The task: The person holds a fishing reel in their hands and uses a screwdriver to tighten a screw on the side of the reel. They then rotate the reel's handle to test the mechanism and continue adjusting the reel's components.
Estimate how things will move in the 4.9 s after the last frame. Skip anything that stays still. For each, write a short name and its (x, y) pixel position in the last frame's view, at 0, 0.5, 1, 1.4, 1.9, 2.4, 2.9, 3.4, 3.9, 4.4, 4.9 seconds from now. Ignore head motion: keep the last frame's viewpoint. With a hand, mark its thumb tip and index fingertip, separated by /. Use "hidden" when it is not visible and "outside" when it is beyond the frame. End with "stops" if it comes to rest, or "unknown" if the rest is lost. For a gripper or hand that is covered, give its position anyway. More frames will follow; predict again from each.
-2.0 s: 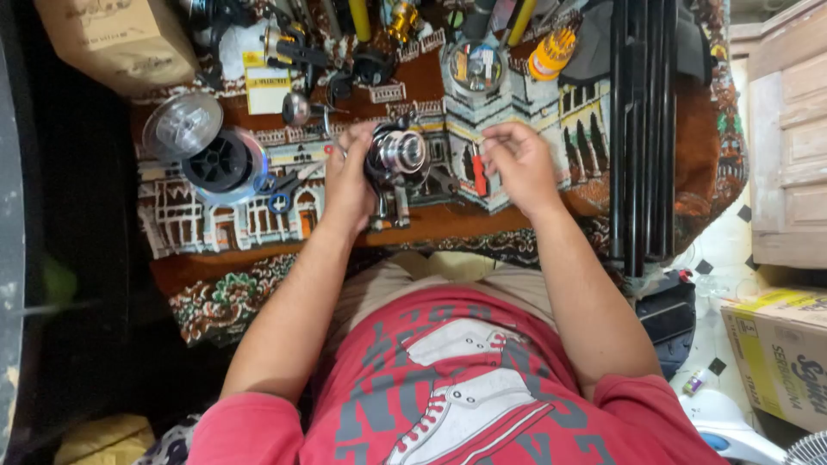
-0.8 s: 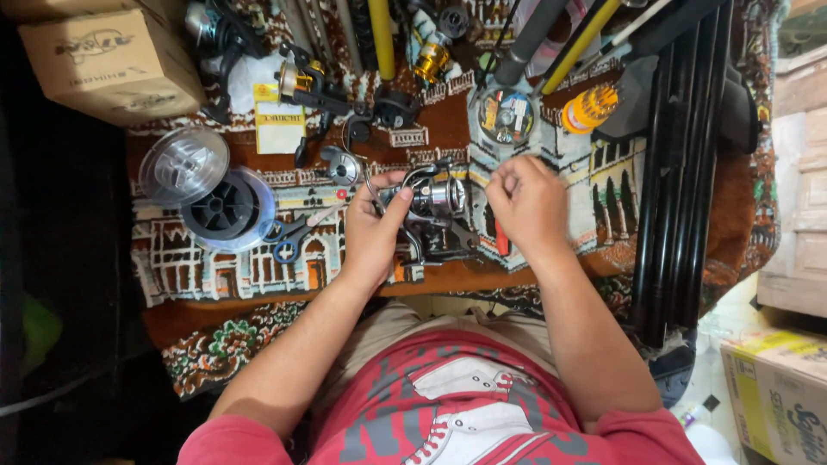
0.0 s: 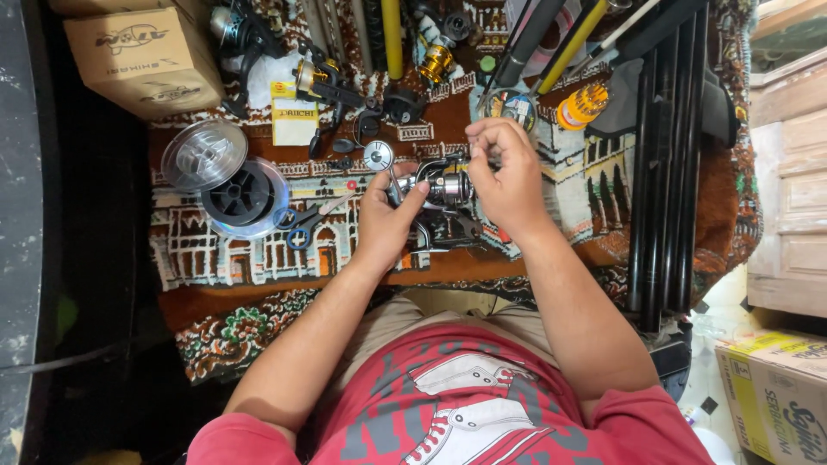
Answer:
silver and black spinning fishing reel: (430, 191) (431, 191) (426, 185) (436, 191) (434, 190) (428, 192) (424, 201) (423, 204) (438, 215) (428, 212) (429, 206)
left hand: (425, 188)/(414, 169) (425, 187)/(414, 169) (426, 188)/(415, 169) (424, 191)/(412, 171) (424, 188)/(413, 171) (421, 188)/(409, 171) (406, 191)/(407, 170) (406, 190)/(411, 168) (429, 203)/(423, 189) (404, 173)/(433, 186) (407, 177)/(430, 197)
right hand: (480, 152)/(474, 159) (461, 160)/(460, 171) (425, 226)/(428, 234) (406, 285)/(411, 283) (403, 338)/(406, 332) (534, 238)/(530, 249) (495, 206)/(483, 203) (466, 203)/(455, 205) (492, 195)/(486, 200) (489, 201)/(476, 193) (482, 198)/(479, 190)

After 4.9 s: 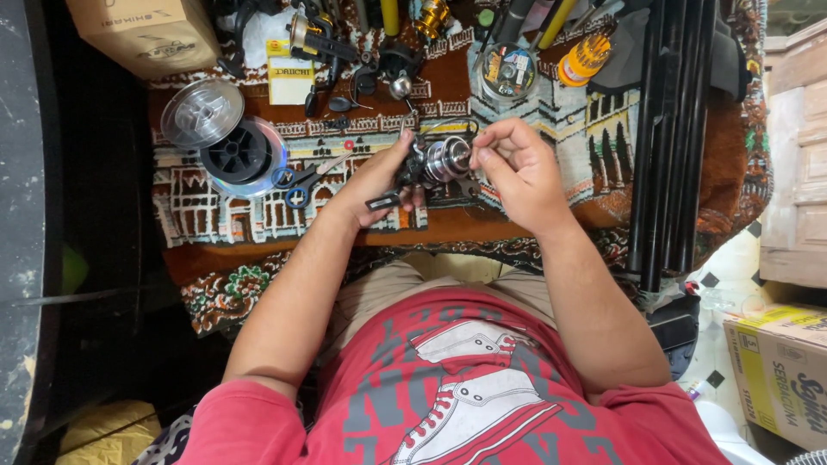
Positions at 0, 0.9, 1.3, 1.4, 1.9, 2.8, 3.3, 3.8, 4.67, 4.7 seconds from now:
silver and black spinning fishing reel: (429, 163) (440, 179) (445, 174) (448, 174) (435, 161) stops
left hand: (405, 130)/(431, 155) (362, 155)/(429, 192) (435, 175)/(424, 194) (436, 172)/(428, 190) (422, 157)/(424, 141) (443, 168)/(441, 149) (447, 174)/(439, 139) (450, 180)/(444, 135) stops
right hand: (481, 150)/(478, 141) (493, 146)/(490, 139) (496, 147)/(493, 137) (497, 149)/(494, 141) (489, 151)/(487, 144) (477, 151)/(473, 140) (484, 152)/(483, 149) (488, 151)/(484, 138) (482, 156)/(478, 163) (481, 157)/(477, 163)

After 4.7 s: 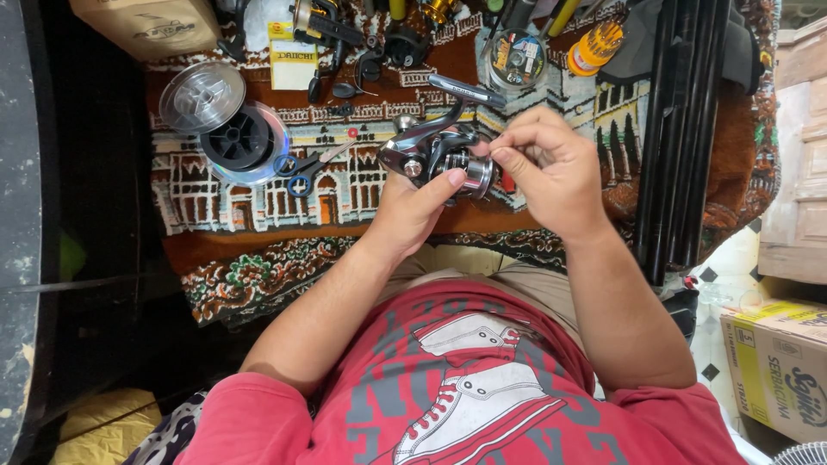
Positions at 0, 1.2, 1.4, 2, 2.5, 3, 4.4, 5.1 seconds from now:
silver and black spinning fishing reel: (445, 155) (443, 156) (438, 154) (441, 159) (442, 159) (448, 164) (450, 166) (456, 169)
left hand: (463, 171)/(457, 129) (468, 178)/(459, 136) (463, 178)/(455, 134) (460, 181)/(453, 136) (460, 183)/(454, 137) (474, 190)/(468, 148) (466, 199)/(453, 135) (472, 202)/(462, 140)
right hand: (494, 148)/(489, 154) (503, 146)/(499, 133) (513, 158)/(500, 137) (514, 152)/(502, 130) (514, 169)/(510, 122) (507, 162)/(505, 117) (519, 170)/(520, 119) (505, 164)/(507, 111)

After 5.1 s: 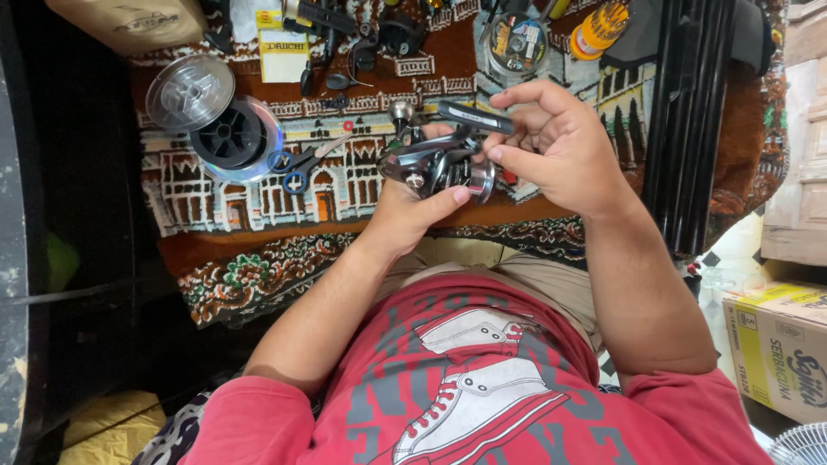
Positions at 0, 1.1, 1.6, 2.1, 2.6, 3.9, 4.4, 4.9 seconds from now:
silver and black spinning fishing reel: (446, 163) (435, 162) (428, 153) (428, 154) (416, 140) outside outside outside
left hand: (463, 196)/(452, 133) (454, 188)/(449, 143) (448, 168)/(442, 137) (447, 168)/(439, 144) (434, 146)/(431, 118) outside outside outside
right hand: (496, 156)/(496, 102) (485, 161)/(490, 122) (480, 155)/(485, 137) (464, 157)/(473, 137) (468, 164)/(483, 130) outside outside outside

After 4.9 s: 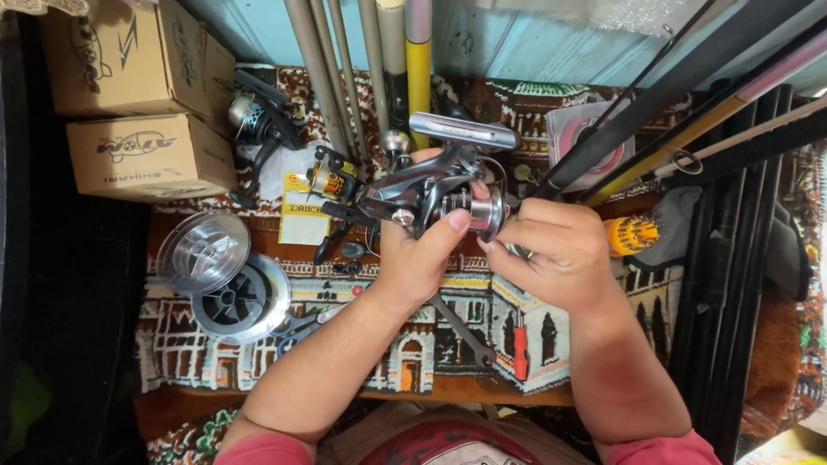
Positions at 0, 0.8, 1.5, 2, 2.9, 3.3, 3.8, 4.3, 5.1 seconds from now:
silver and black spinning fishing reel: (437, 194) (455, 198) (445, 203) (432, 196) (416, 201) (413, 196) (411, 200) (387, 194) (429, 220)
left hand: (465, 213)/(451, 158) (486, 221)/(467, 173) (473, 223)/(443, 164) (476, 210)/(432, 162) (456, 209)/(409, 159) (452, 208)/(404, 159) (448, 213)/(403, 160) (424, 208)/(364, 153) (478, 246)/(460, 183)
right hand: (482, 230)/(494, 245) (518, 185)/(524, 184) (467, 212)/(477, 209) (476, 227)/(468, 238) (484, 204)/(485, 191) (471, 224)/(463, 220) (455, 305)/(457, 289) (485, 282)/(478, 285) (502, 309)/(521, 275)

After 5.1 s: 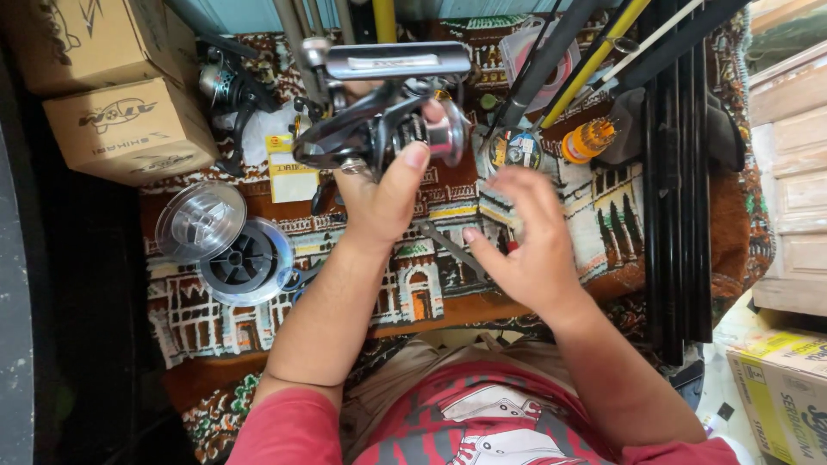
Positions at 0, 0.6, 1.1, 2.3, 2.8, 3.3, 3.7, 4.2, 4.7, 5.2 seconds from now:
silver and black spinning fishing reel: (385, 127) (407, 125) (429, 128) (427, 121) (442, 130) (434, 127) (427, 113) (441, 122) (451, 127) (454, 133)
left hand: (435, 140)/(407, 86) (438, 145)/(409, 76) (461, 151)/(435, 93) (458, 140)/(441, 80) (461, 159)/(457, 91) (450, 150)/(445, 92) (452, 144)/(440, 78) (474, 151)/(452, 91) (475, 157)/(456, 95) (478, 162)/(460, 101)
right hand: (472, 219)/(483, 183) (456, 192)/(454, 180) (504, 167)/(496, 157) (459, 201)/(454, 189) (509, 111)/(515, 108) (475, 132)/(479, 159) (473, 195)/(470, 187) (497, 157)/(499, 153) (496, 128)/(520, 132) (504, 129)/(523, 125)

